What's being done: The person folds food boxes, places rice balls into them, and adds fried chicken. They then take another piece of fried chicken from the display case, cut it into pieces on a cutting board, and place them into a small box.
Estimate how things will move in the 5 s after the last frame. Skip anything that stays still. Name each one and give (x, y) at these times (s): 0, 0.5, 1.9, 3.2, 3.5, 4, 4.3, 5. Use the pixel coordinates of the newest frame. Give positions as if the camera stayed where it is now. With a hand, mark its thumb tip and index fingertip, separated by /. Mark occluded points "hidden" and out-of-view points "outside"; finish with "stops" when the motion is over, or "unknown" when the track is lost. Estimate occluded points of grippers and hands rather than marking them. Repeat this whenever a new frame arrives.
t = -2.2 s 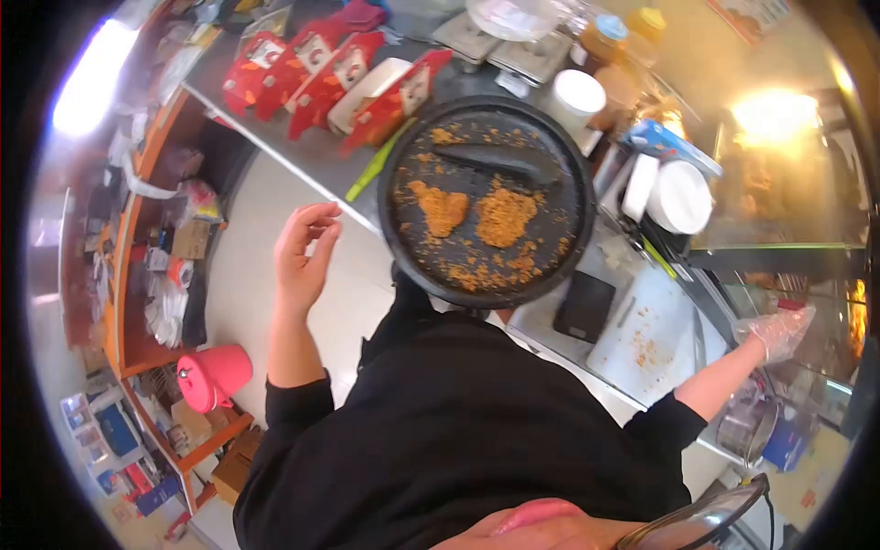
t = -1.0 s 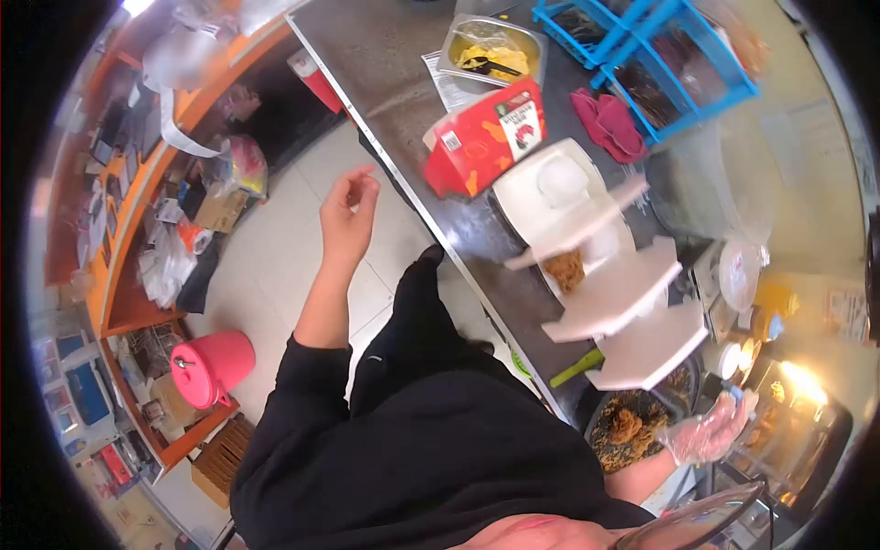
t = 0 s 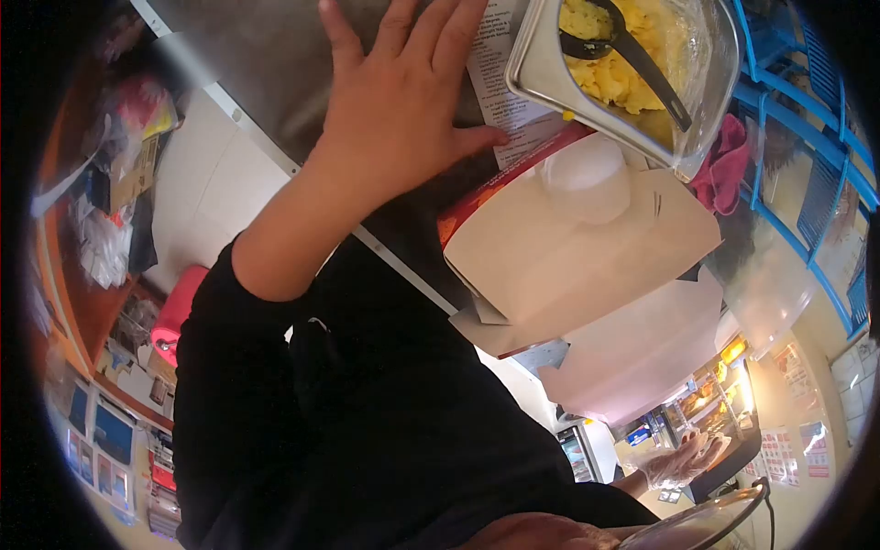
black stone pestle: hidden hidden hidden (639, 467) (629, 451) (621, 426) (621, 439) (618, 433)
left hand: (482, 119)/outside (488, 48)/outside (483, 87)/outside (368, 313)/(358, 295) (415, 322)/(410, 301) (387, 321)/(389, 302) (405, 317)/(404, 300) (409, 328)/(406, 311)
right hand: (700, 443)/(718, 440) (696, 437)/(715, 435) (676, 462)/(693, 462) (645, 466)/(648, 474) (637, 448)/(640, 457) (629, 425)/(633, 431) (629, 438)/(633, 447) (624, 432)/(632, 437)

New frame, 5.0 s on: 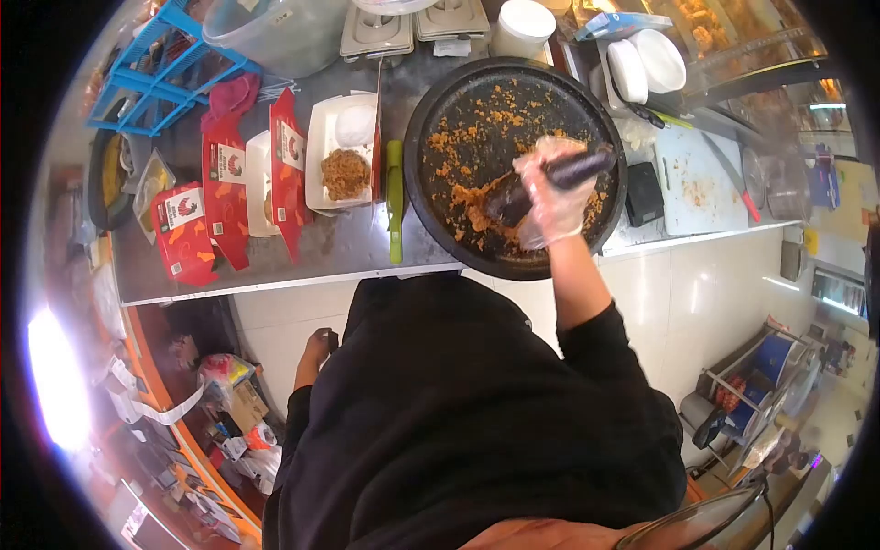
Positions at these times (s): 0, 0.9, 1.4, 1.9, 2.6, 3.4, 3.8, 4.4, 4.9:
black stone pestle: (547, 183) (573, 182) (462, 120) (460, 108) stops
dark fried chicken piece: hidden hidden hidden (551, 197) (558, 133) (231, 219) stops
golden fried chicken piece: (481, 205) (481, 205) (481, 205) (481, 205) (481, 205) (486, 198) (488, 195) (485, 187) (129, 234)
left hand: (332, 335)/(330, 327) (333, 342)/(330, 334) (344, 341)/(340, 333) (340, 337)/(341, 334) (308, 335)/(308, 327) (271, 348)/(270, 342) (293, 343)/(294, 338) (277, 338)/(276, 330) (243, 346)/(245, 342)
right hand: (525, 169)/(556, 153) (538, 157)/(574, 149) (462, 131)/(439, 105) (562, 227)/(529, 145) (523, 132)/(536, 105) (143, 175)/(150, 119) (457, 195)/(507, 158) (462, 161)/(479, 168) (111, 254)/(121, 228)

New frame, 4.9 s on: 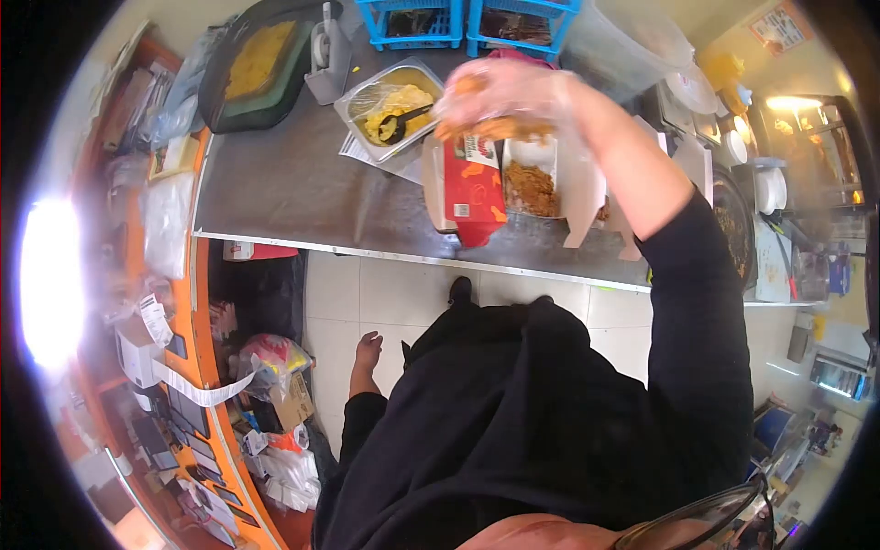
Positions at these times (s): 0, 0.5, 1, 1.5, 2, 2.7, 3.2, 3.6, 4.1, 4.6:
small brown paper box: hidden hidden hidden hidden hidden (729, 269) (722, 265) (748, 306) (802, 285) (807, 255)
left hand: (381, 337)/(377, 332) (400, 366)/(396, 362) (467, 329)/(464, 318) (669, 345)/(669, 337) (748, 341)/(744, 338) (743, 285)/(741, 279) (739, 279)/(735, 276) (761, 313)/(760, 313) (816, 301)/(819, 302) (832, 323)/(830, 321)
right hand: (450, 124)/(446, 105) (424, 201)/(437, 192) (750, 323)/(743, 323) (715, 449)/(709, 447) (715, 430)/(711, 427) (739, 306)/(735, 304) (733, 281)/(730, 280) (719, 315)/(717, 312) (792, 359)/(790, 359) (848, 268)/(850, 266)

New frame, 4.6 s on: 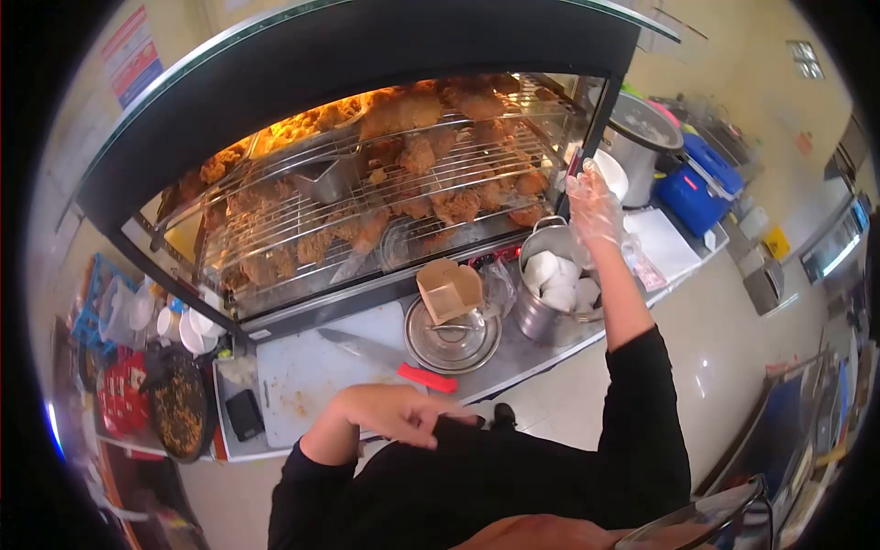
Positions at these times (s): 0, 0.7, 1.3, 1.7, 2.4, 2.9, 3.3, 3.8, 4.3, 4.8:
sliding glass display door: (474, 172) (349, 221) stops
breaded chicken fillet: hidden hidden hidden (541, 149) (331, 380) (336, 384) (332, 383) (332, 383) (345, 381) (346, 377)
red-handled kitchen knife: (388, 360) (388, 360) (388, 360) (388, 360) (388, 360) (382, 359) (364, 392) (345, 385) (387, 357) (382, 370)
left hand: (440, 437)/(453, 425) (593, 434)/(626, 414) (479, 436)/(469, 398) (476, 418)/(468, 381) (291, 441)/(286, 421) (322, 388)/(322, 374) (303, 338)/(306, 331) (304, 331)/(300, 321) (352, 399)/(325, 372) (357, 398)/(332, 369)
right hand: (574, 186)/(587, 171) (546, 128)/(540, 124) (528, 80)/(522, 63) (561, 180)/(564, 156) (356, 397)/(344, 376) (400, 385)/(417, 380) (377, 409)/(398, 409) (356, 400)/(375, 396) (406, 390)/(427, 393) (399, 398)/(422, 400)

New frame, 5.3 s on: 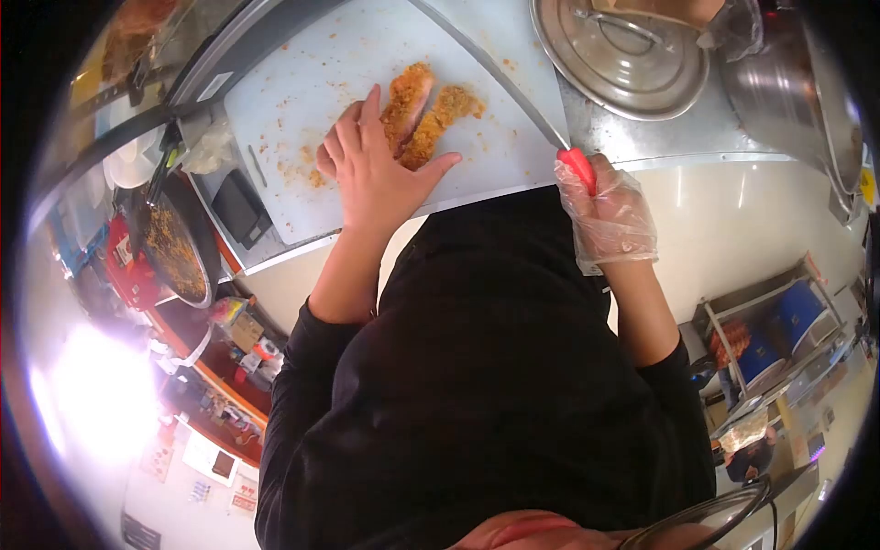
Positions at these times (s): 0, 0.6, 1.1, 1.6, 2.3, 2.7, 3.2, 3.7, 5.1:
breaded chicken fillet: (403, 110) (399, 102) (380, 115) (376, 136) (355, 133) hidden hidden (837, 380) (742, 430)
red-handled kitchen knife: (516, 94) (546, 104) (535, 92) (522, 95) (504, 84) (513, 158) hidden hidden hidden
left hand: (452, 158)/(381, 90) (394, 113)/(384, 97) (348, 120)/(357, 104) (333, 149)/(348, 121) (302, 160)/(313, 122) unknown
right hand: (558, 168)/(583, 172) (577, 166)/(590, 164) (570, 166)/(591, 178) (562, 169)/(588, 176) (546, 143)/(584, 137) (607, 192)/(628, 148) (718, 383)/(752, 503) (705, 393)/(731, 513) (629, 422)/(645, 522)

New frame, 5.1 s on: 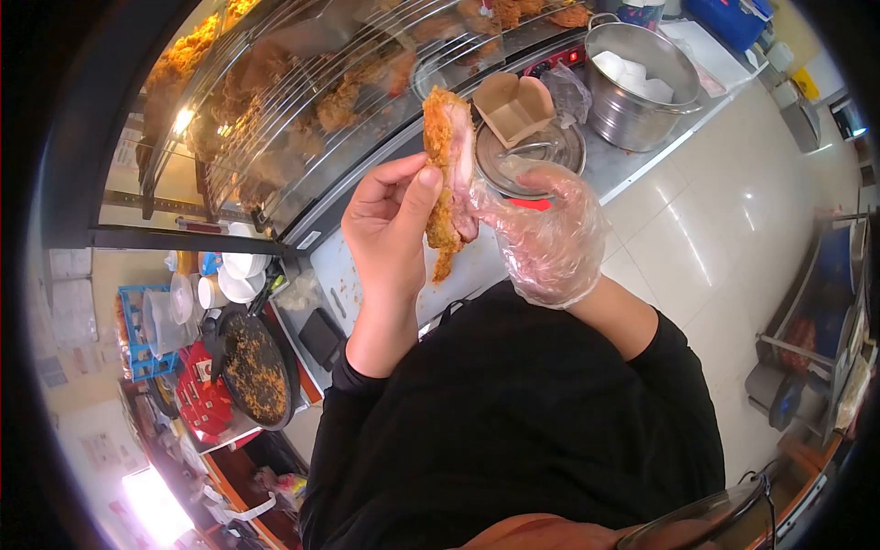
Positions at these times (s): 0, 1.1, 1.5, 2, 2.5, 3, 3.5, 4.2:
breaded chicken fillet: (451, 162) (417, 179) (396, 196) (384, 232) (421, 241) (419, 250) (417, 247) (423, 238)
red-handled kitchen knife: hidden hidden hidden (428, 202) (451, 202) (474, 195) (460, 192) (437, 222)
left hand: (424, 174)/(425, 157) (393, 197)/(385, 178) (361, 217)/(363, 199) (381, 244)/(371, 235) (426, 253)/(411, 251) (453, 278)/(445, 280) (441, 271)/(421, 264) (412, 229)/(399, 224)
right hand: (499, 222)/(484, 203) (473, 239)/(446, 219) (454, 250)/(433, 231) (479, 214)/(477, 201) (496, 224)/(507, 210) (521, 229)/(531, 212) (514, 230)/(527, 220) (483, 240)/(502, 231)

